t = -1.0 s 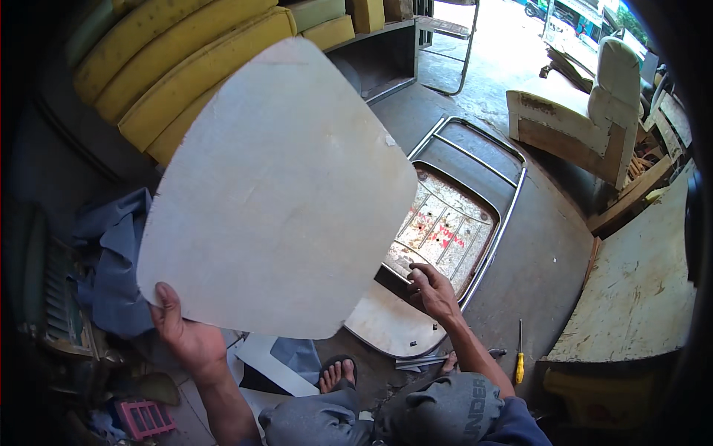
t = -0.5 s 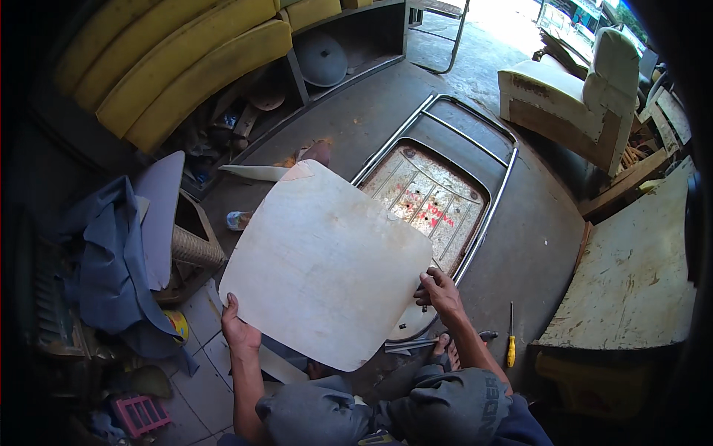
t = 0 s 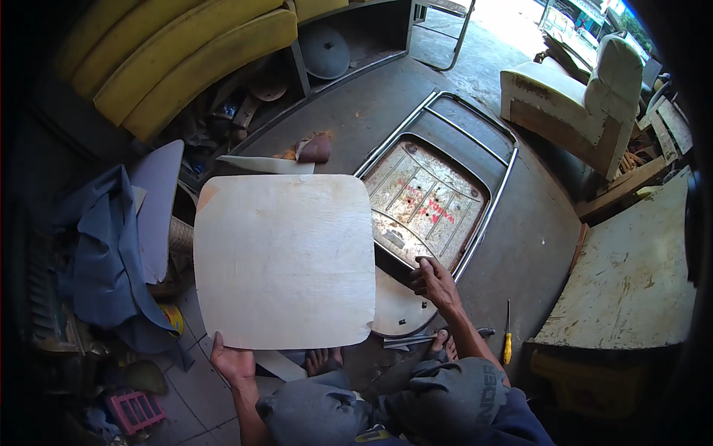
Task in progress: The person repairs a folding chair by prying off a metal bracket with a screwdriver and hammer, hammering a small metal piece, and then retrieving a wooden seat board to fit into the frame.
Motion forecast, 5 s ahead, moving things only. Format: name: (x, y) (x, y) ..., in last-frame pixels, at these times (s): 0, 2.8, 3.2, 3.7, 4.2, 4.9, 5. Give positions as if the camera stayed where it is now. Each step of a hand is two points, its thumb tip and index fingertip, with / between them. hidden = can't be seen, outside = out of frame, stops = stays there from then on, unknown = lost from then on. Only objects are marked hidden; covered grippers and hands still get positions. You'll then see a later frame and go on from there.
pale plywood seat board: (285, 262) (524, 244) stops
small ridged metal sheet: (409, 341) (409, 341) (407, 356) (463, 320) stops
orange-handled claw hammer: (485, 333) (485, 333) (485, 333) (505, 349) (514, 338) (510, 326) (497, 333)
left hand: (216, 334)/(221, 316) outside/(501, 431) (398, 372)/(379, 355) (453, 344)/(462, 327) (447, 352)/(457, 322) (453, 348)/(457, 322) (450, 351)/(453, 326)
right hand: (423, 261)/(416, 263) (429, 349)/(432, 341) (433, 363)/(432, 363) (461, 363)/(476, 355) (471, 354)/(473, 350) (475, 342)/(480, 341) (469, 346)/(473, 346)

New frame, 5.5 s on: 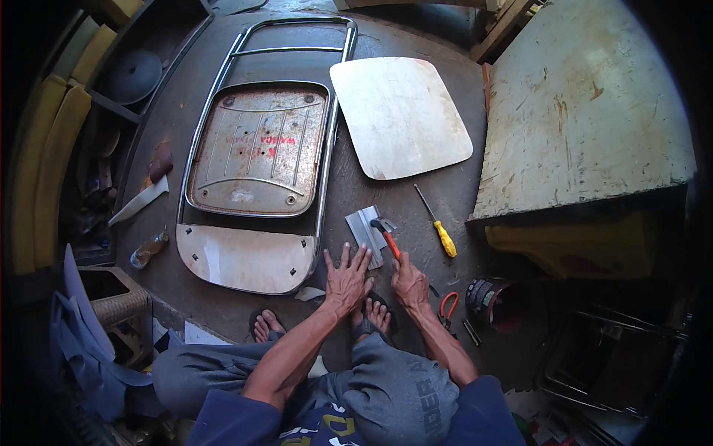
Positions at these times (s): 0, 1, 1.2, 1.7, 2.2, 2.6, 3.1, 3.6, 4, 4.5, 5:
small ridged metal sheet: (367, 233) (368, 231) (366, 230) (371, 231) (371, 230) (395, 225) (361, 220) (358, 220) (358, 218) (359, 218) (369, 227)
orange-handled claw hammer: (391, 243) (397, 265) (398, 270) (395, 247) (376, 227) (440, 252) (406, 246) (395, 229) (388, 247) (395, 256) (387, 234)
left hand: (371, 281)/(370, 252) (350, 267)/(361, 242) (348, 256)/(358, 232) (353, 262)/(366, 238) (356, 261)/(365, 240) (377, 232)/(380, 227) (360, 244)/(360, 218) (361, 248)/(357, 222) (355, 241)/(358, 215) (357, 239)/(358, 214) (374, 270)/(375, 246)
right hand: (396, 265)/(401, 257) (394, 290)/(400, 282) (399, 290)/(407, 280) (395, 270)/(401, 263) (380, 247)/(387, 243) (431, 271)/(430, 270) (404, 266)/(408, 261) (392, 257)/(400, 247) (389, 269)/(396, 262) (395, 276)/(403, 268) (390, 255)/(395, 243)

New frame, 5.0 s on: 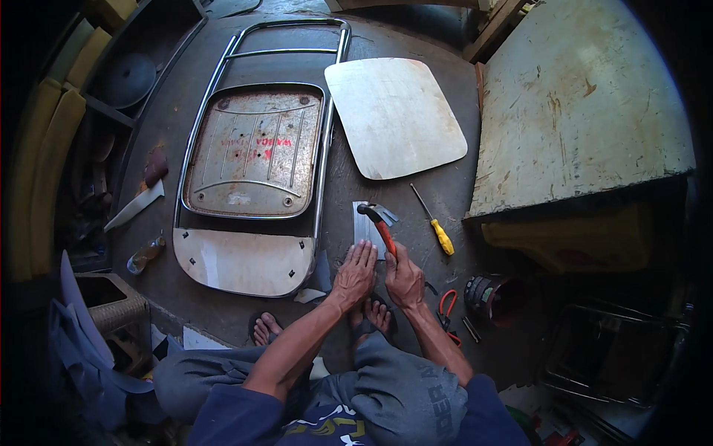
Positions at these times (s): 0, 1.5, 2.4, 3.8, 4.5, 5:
small ridged metal sheet: (367, 230) (374, 234) (378, 234) (379, 243) hidden hidden
orange-handled claw hammer: (385, 235) (389, 241) (385, 258) (443, 244) stops
left hand: (373, 272)/(373, 248) (371, 290)/(374, 264) (375, 292)/(379, 270) (164, 298)/(162, 289) (114, 191)/(101, 195) (110, 179)/(99, 178)
right hand: (389, 256)/(393, 244) (397, 257)/(401, 252) (398, 276)/(399, 265) (387, 229)/(396, 217) (414, 303)/(426, 296) (265, 326)/(264, 333)

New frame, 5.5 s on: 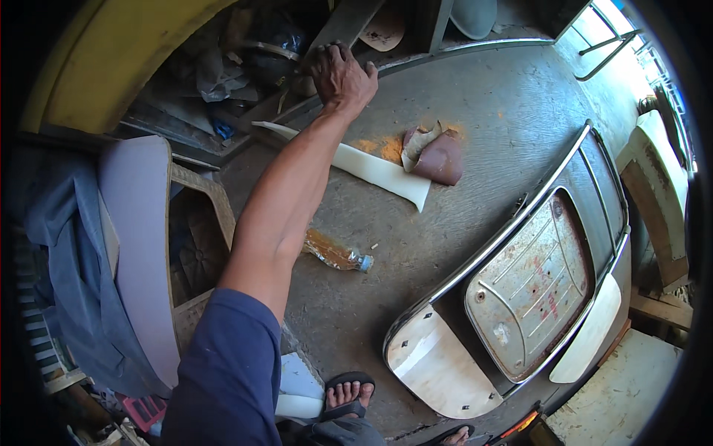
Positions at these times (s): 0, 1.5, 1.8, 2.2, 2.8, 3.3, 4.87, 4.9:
pale plywood seat board: (587, 329) (572, 327) (576, 326) (570, 327) stops
small ridged metal sheet: hidden (617, 293) (626, 277) (622, 254) (613, 258) (608, 262) (617, 259) (618, 260)
left hand: (371, 64)/(341, 43) (612, 305)/(600, 306) (622, 285)/(613, 286) (619, 256)/(615, 246) (610, 262)/(608, 246) (605, 267)/(601, 245) (613, 268)/(609, 250) (614, 268)/(610, 249)
right hand: (375, 391)/(366, 389) (588, 326)/(596, 314) (599, 329)/(604, 326) (594, 332)/(598, 329) unknown

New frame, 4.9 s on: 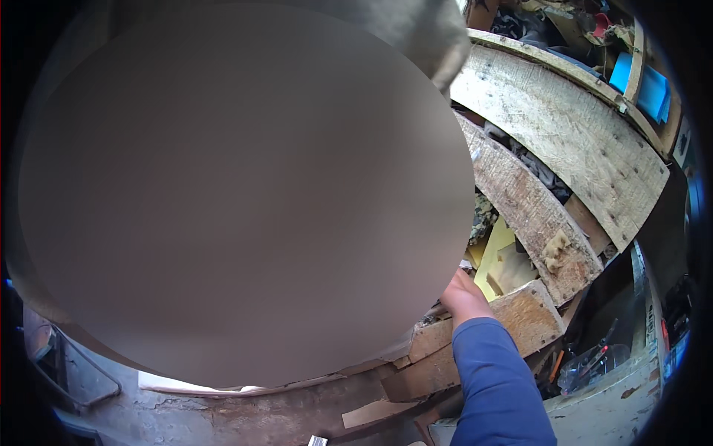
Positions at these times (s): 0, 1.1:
right hand: (406, 247)/(407, 244) (474, 384)/(499, 371)

